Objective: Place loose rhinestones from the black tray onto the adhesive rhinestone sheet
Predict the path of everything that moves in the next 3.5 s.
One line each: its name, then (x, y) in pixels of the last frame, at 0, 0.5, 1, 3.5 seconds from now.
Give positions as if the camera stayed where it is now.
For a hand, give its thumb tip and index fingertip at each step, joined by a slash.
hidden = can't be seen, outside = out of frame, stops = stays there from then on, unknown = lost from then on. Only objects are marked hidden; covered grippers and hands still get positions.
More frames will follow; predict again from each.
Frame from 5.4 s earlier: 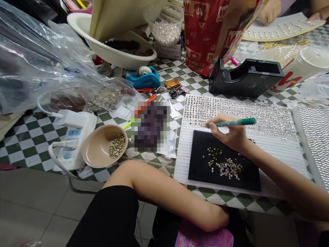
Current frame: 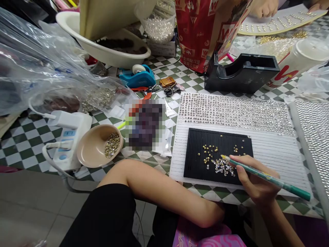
green rhinestone picker pen: (264, 176) (259, 184) (220, 118) (221, 115)
left hand: (213, 197)/(206, 203) (214, 206)/(212, 202) (203, 201)/(210, 195) (210, 215)/(212, 213)
right hand: (235, 166)/(231, 159) (231, 168)/(223, 165) (199, 119)/(195, 119) (200, 119)/(195, 119)

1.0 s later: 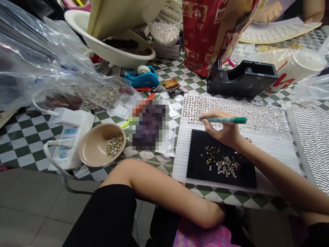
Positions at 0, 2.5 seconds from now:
left hand: (202, 203)/(209, 197) (209, 217)/(211, 215)

